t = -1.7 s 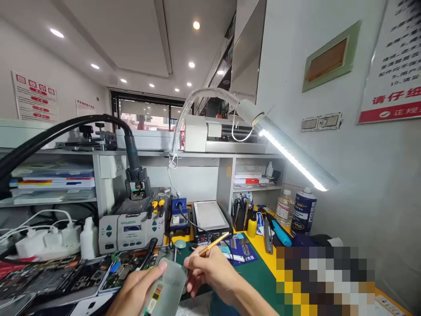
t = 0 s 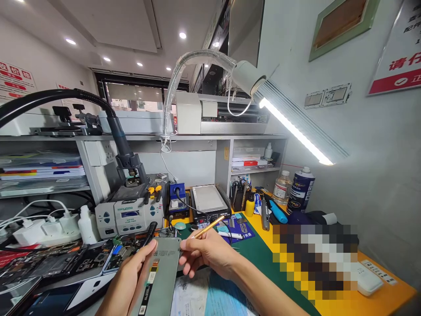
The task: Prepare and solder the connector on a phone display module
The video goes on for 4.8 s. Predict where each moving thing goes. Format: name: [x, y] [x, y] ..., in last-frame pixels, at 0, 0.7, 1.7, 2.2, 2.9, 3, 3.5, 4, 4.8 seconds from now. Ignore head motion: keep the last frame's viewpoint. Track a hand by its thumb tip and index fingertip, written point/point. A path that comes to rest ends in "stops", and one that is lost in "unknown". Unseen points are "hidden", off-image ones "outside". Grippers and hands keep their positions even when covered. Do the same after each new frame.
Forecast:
phone display module: [160, 281] [165, 283] [177, 275] [195, 273] [202, 301] stops
gold-handled precision knife: [205, 230] [204, 230] [208, 224] [208, 219] [203, 227] [204, 225] [207, 218] [203, 223] [204, 230]
left hand: [162, 240]/[167, 241] [164, 246]/[170, 246] [177, 258]/[183, 242] [173, 253]/[183, 258] [182, 284]/[174, 289] [181, 285]/[173, 290] [180, 277]/[173, 288] [174, 265]/[172, 275] [176, 252]/[176, 250]
right hand: [180, 246]/[183, 251] [181, 248]/[184, 254] [188, 238]/[188, 246] [187, 239]/[194, 244] [192, 262]/[192, 264] [191, 257]/[192, 259] [190, 230]/[194, 241] [194, 240]/[198, 248] [200, 236]/[205, 244]

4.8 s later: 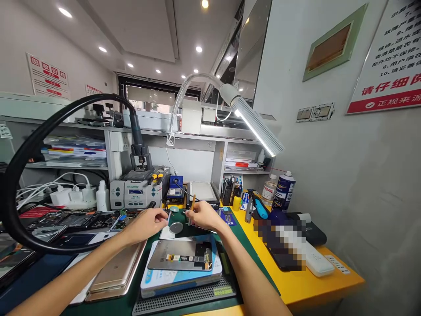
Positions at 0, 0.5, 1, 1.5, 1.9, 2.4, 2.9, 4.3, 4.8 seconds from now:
gold-handled precision knife: [192, 209] [199, 204] [192, 215] [193, 215] [191, 218] [193, 219] [197, 213] [192, 212] [193, 212]
round metal tin lid: [176, 227] [172, 218] [167, 208] [145, 203] [149, 202] [157, 213] [169, 235] stops
left hand: [167, 221]/[168, 222] [182, 226]/[180, 222] [177, 208]/[176, 206] [146, 197]/[148, 197] [148, 198]/[149, 198] [159, 203]/[159, 207] [167, 217]/[165, 219] [153, 226]/[158, 214] [160, 222]/[159, 209]
right hand: [188, 213]/[191, 220] [195, 207]/[198, 214] [188, 216]/[192, 223] [191, 211]/[194, 215] [194, 212]/[195, 215] [197, 216]/[196, 218] [198, 209]/[197, 212] [189, 220]/[190, 221] [189, 220]/[189, 222]

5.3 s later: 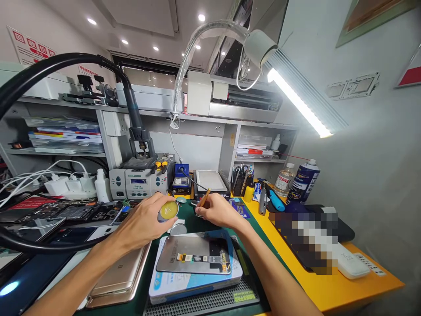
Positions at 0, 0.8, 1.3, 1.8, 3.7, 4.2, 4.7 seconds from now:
gold-handled precision knife: [203, 201] [200, 197] [203, 195] [203, 194] [208, 192] stops
small tin of yellow flux: [168, 211] [171, 218] [172, 219] [173, 219] [166, 207] [168, 213] [170, 218]
left hand: [176, 216]/[176, 202] [179, 222]/[175, 213] [181, 223]/[175, 212] [181, 223]/[175, 212] [162, 208]/[174, 202] unknown
right hand: [199, 211]/[200, 214] [188, 203]/[189, 205] [191, 202]/[192, 204] [190, 202]/[193, 204] [198, 195]/[195, 196] stops

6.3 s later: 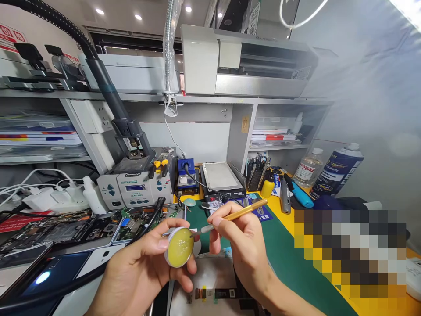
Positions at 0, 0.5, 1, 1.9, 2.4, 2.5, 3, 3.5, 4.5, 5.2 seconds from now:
gold-handled precision knife: [232, 217] [232, 218] [229, 221] [228, 223] [228, 224] [228, 224] [228, 226] [229, 227] [231, 241] [228, 209]
small tin of yellow flux: [179, 247] [178, 251] [179, 253] [179, 254] [178, 254] [178, 254] [177, 253] [177, 252] [180, 256] [175, 235]
left hand: [173, 241]/[190, 230] [171, 238]/[193, 235] [173, 238]/[193, 234] [176, 240]/[195, 234] [176, 237]/[193, 234] [176, 235]/[194, 235] [178, 229]/[193, 249] [180, 223]/[189, 259] [188, 231]/[187, 261] [177, 220]/[182, 225]
right hand: [213, 217]/[212, 228] [211, 219]/[211, 230] [208, 221]/[207, 233] [207, 226]/[206, 238] [206, 227]/[204, 238] [206, 226]/[204, 237] [205, 230]/[204, 240] [204, 229]/[202, 241] [205, 248]/[202, 260] [218, 209]/[217, 212]

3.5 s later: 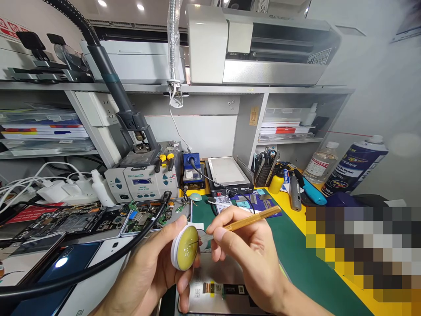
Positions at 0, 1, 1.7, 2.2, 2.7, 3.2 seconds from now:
gold-handled precision knife: [241, 224] [243, 239] [238, 205] [239, 199] [245, 196] [250, 190]
small tin of yellow flux: [185, 248] [188, 252] [182, 229] [175, 220] [198, 221] [204, 218]
left hand: [187, 218]/[197, 255] [196, 227]/[195, 257] [184, 214]/[190, 220] [181, 222]/[177, 208] [207, 225]/[204, 205] [206, 223]/[206, 206]
right hand: [214, 225]/[212, 238] [215, 245]/[212, 258] [227, 205]/[226, 207] [228, 197]/[229, 200] [233, 194]/[232, 198] [235, 190]/[237, 193]

